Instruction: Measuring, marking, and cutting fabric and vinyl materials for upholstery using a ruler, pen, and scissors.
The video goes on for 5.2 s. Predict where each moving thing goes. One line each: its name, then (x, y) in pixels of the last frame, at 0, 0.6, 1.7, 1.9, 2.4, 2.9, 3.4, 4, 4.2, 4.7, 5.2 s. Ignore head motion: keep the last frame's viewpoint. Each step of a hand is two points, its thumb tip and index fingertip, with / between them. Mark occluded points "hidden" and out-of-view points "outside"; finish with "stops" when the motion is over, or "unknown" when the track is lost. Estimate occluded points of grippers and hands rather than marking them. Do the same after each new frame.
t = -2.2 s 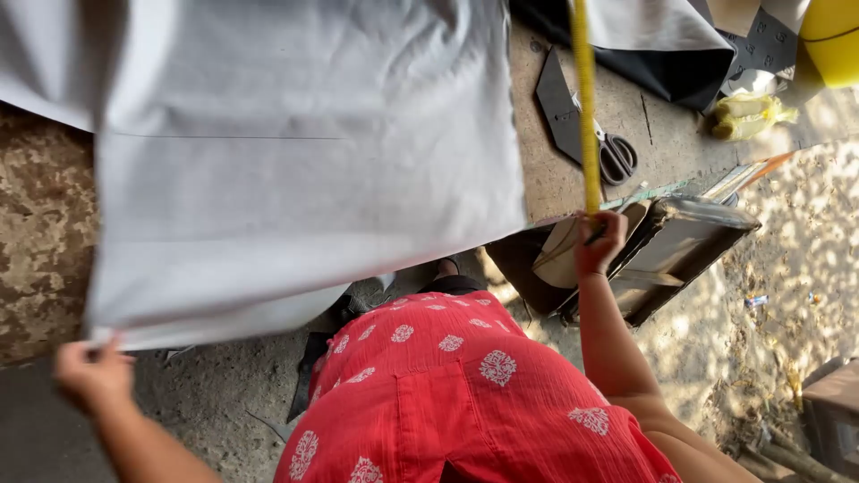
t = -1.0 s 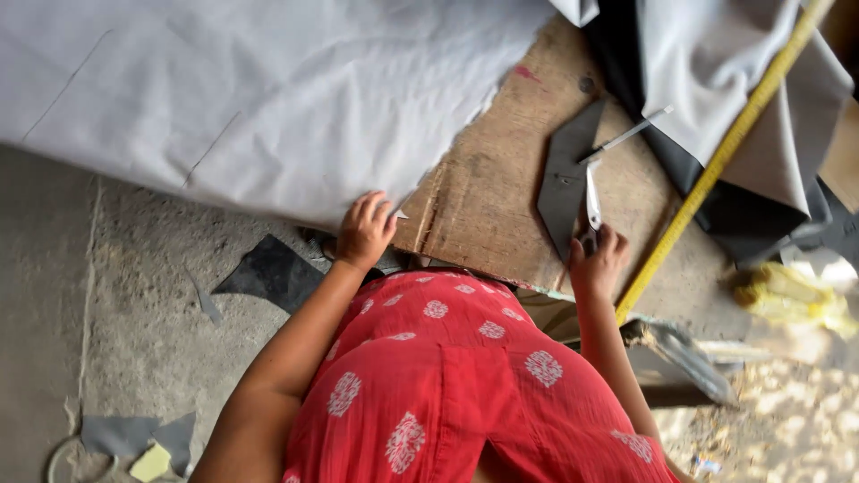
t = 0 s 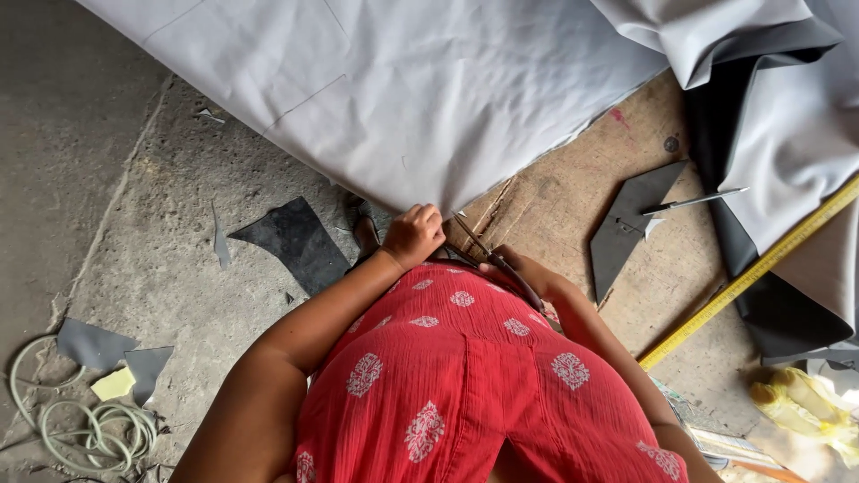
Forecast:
dark-handled scissors: (494, 259) (467, 243) (454, 232) (454, 223) (434, 203) (420, 180) (416, 165) (416, 167) (412, 177) (390, 150) (360, 129)
large white vinyl sheet: (416, 81) (427, 89) (419, 87) (424, 80) (425, 72) (442, 52) (469, 45) (479, 41) (478, 41) (454, 39) outside
left hand: (436, 226)/(435, 228) (437, 233)/(433, 234) (436, 239)/(428, 240) (431, 239)/(424, 238) (424, 259)/(419, 253) (411, 262)/(410, 262) (414, 179)/(381, 157) (416, 183)/(408, 190) (406, 195)/(400, 199) (391, 207)/(382, 205) (365, 222)/(361, 217)
right hand: (480, 266)/(488, 257) (452, 245)/(458, 247) (435, 230)/(446, 236) (439, 226)/(446, 233) (426, 193)/(433, 205) (405, 174)/(418, 203) (405, 159)/(412, 181) (395, 164)/(411, 180) (400, 166)/(413, 185) (367, 141)/(385, 160) (339, 121)/(362, 141)

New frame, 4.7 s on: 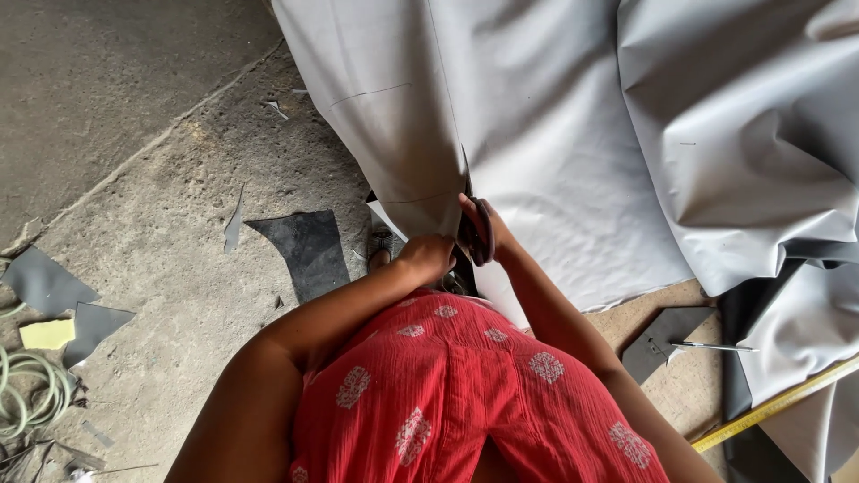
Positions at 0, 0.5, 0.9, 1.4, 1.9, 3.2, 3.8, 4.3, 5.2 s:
dark-handled scissors: (474, 208) (460, 183) (439, 144) (429, 128) (409, 91) (406, 35) (425, 1) (394, 185) (654, 296)
large white vinyl sheet: (577, 148) (593, 96) stops
white vinyl panel with pen lines: hidden (372, 113) (368, 97) (351, 83) (328, 71) (311, 75) (307, 86) (308, 93) (584, 78)
left hand: (457, 256)/(446, 252) (426, 262)/(420, 255) (390, 258)/(391, 252) (357, 252)/(358, 248) (327, 244)/(323, 246) (300, 254)/(294, 259) (281, 257)/(294, 262) (269, 48)/(268, 18) (459, 139)/(458, 101)
right hand: (459, 194)/(462, 214) (448, 171)/(455, 193) (405, 120)/(411, 157) (414, 107)/(425, 130) (381, 56)/(388, 97) (392, 6)/(396, 43) outside/(414, 12) (371, 227)/(374, 178) (645, 282)/(647, 285)

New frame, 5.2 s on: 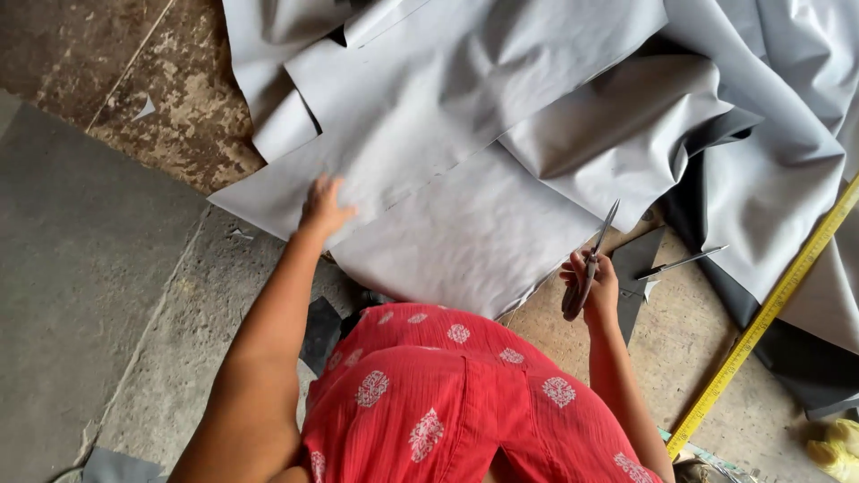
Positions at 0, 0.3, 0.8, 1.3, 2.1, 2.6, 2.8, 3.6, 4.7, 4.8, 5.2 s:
dark-handled scissors: (591, 259) (522, 272) (485, 255) (545, 328) (497, 309) (522, 308) (507, 291) (505, 293) (440, 277) stops
white vinyl panel with pen lines: (429, 107) (419, 114) (420, 128) (437, 152) (361, 139) (384, 205) (394, 218) (399, 212) (384, 197) (386, 195) (371, 187)
left hand: (358, 209)/(342, 178) (352, 236)/(343, 209) (405, 242)/(406, 239) (350, 135)/(333, 109) (247, 12)/(256, 9) (441, 333)/(431, 321) (472, 330)/(452, 303) (473, 315)/(465, 310) (476, 324)/(472, 316) (474, 323)/(469, 316) (486, 338)/(478, 331)
right hand: (572, 252)/(583, 251) (503, 272)/(516, 267) (473, 240)/(478, 248) (532, 312)/(535, 324) (474, 313)/(494, 305) (510, 326)/(516, 313) (499, 307)/(501, 298) (494, 306)/(501, 308) (426, 289)/(446, 294) (419, 291)/(438, 290) (410, 284)/(423, 289)

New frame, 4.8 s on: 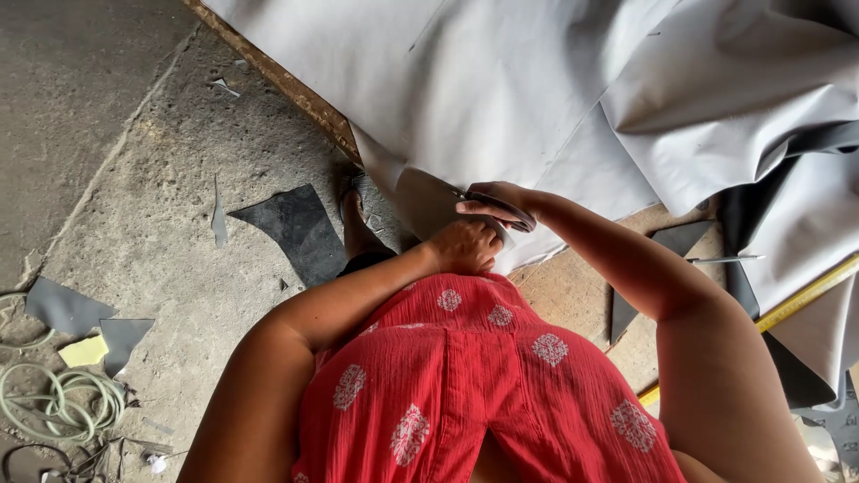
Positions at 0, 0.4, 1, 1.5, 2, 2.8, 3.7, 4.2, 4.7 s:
dark-handled scissors: (475, 197) (472, 199) (780, 344) (493, 316) (468, 274) (477, 271) (495, 264) (501, 261) (514, 253)
white vinyl panel with pen lines: (436, 81) (418, 65) (403, 1) (433, 10) (428, 12) (420, 18) (419, 25) (423, 26) (425, 30)
small white vinyl rectangle: (436, 208) (434, 218) (679, 248) (809, 235) stops
left hand: (493, 256)/(490, 247) (498, 272)/(491, 262) (489, 216)/(513, 214) (495, 204)/(496, 200) (469, 245)/(492, 231) (480, 248)/(482, 245) (458, 278)/(475, 264) (466, 272)/(471, 271) (460, 277)/(467, 278)
right hand: (455, 210)/(470, 213) (446, 199)/(454, 207) (760, 315)/(777, 335) (497, 287)/(486, 292) (465, 260)/(458, 268) (471, 254)/(463, 270) (490, 244)/(481, 260) (501, 244)/(489, 264) (513, 229)/(498, 256)

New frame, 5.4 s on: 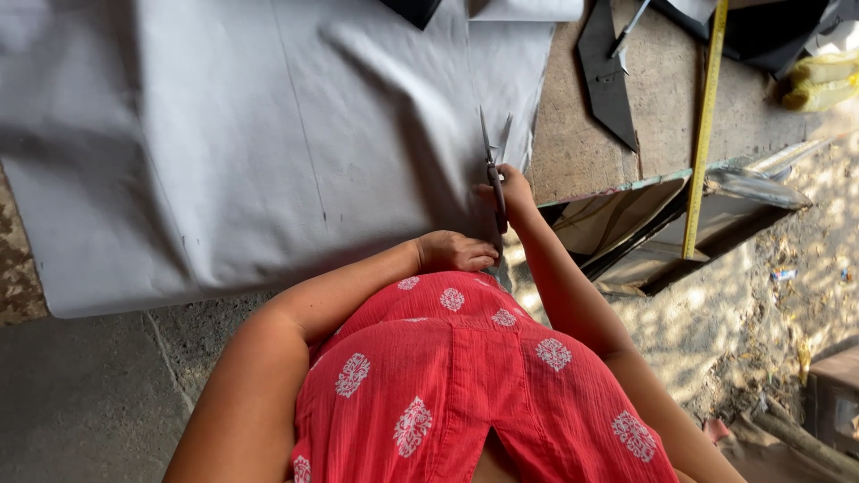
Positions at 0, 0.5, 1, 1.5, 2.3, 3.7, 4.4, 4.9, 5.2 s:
dark-handled scissors: (493, 172) (691, 37) (689, 50) outside (445, 266) (402, 269) (401, 261) (396, 247) (391, 235)
white vinyl panel with pen lines: (268, 148) (373, 110) (417, 73) (454, 43) (415, 103) (403, 142) stops
left hand: (486, 274)/(492, 264) (378, 143)/(354, 112) outside unknown
right hand: (477, 188)/(488, 174) (669, 44)/(690, 10) (672, 69)/(689, 37) outside (433, 271)/(437, 267) (387, 267)/(398, 270) (387, 256)/(396, 270) (381, 240)/(391, 256) (377, 227)/(390, 245)

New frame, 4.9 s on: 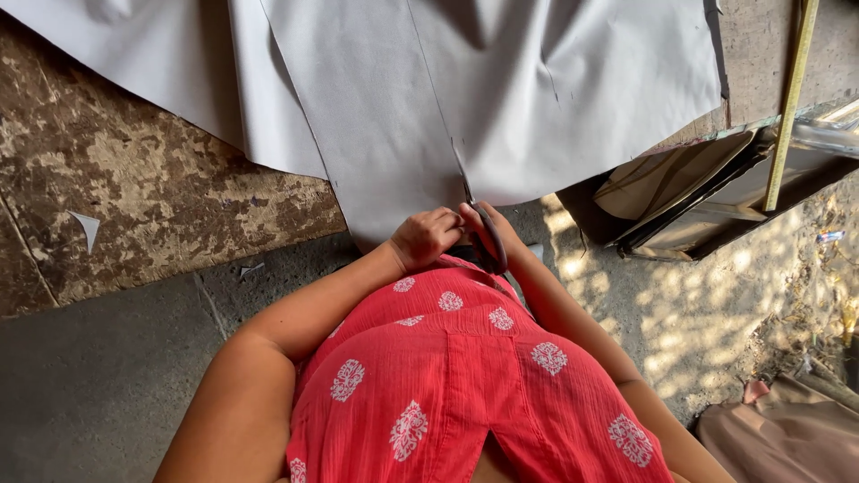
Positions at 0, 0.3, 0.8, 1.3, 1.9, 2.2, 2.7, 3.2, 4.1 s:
dark-handled scissors: (475, 209) (471, 197) (465, 165) (455, 141) (441, 116) (441, 117) (434, 131) (429, 117) (393, 38)
white vinyl panel with pen lines: (497, 94) (498, 90) (496, 83) (495, 69) (482, 45) (486, 30) (460, 23) (468, 25) outside
left hand: (463, 230)/(458, 235) (464, 235)/(456, 240) (461, 245)/(456, 247) (461, 247)/(459, 254) (393, 125)/(380, 116) (296, 28)/(278, 36) (386, 127)/(357, 90) (448, 201)/(452, 189) (451, 213)/(467, 198)
right hand: (462, 202)/(469, 218) (459, 189)/(468, 208) (448, 156)/(459, 179) (431, 130)/(447, 156) (421, 100)/(436, 134) (424, 115)/(442, 144) (417, 121)/(430, 151) (413, 107)/(430, 131) (375, 23)/(391, 60)

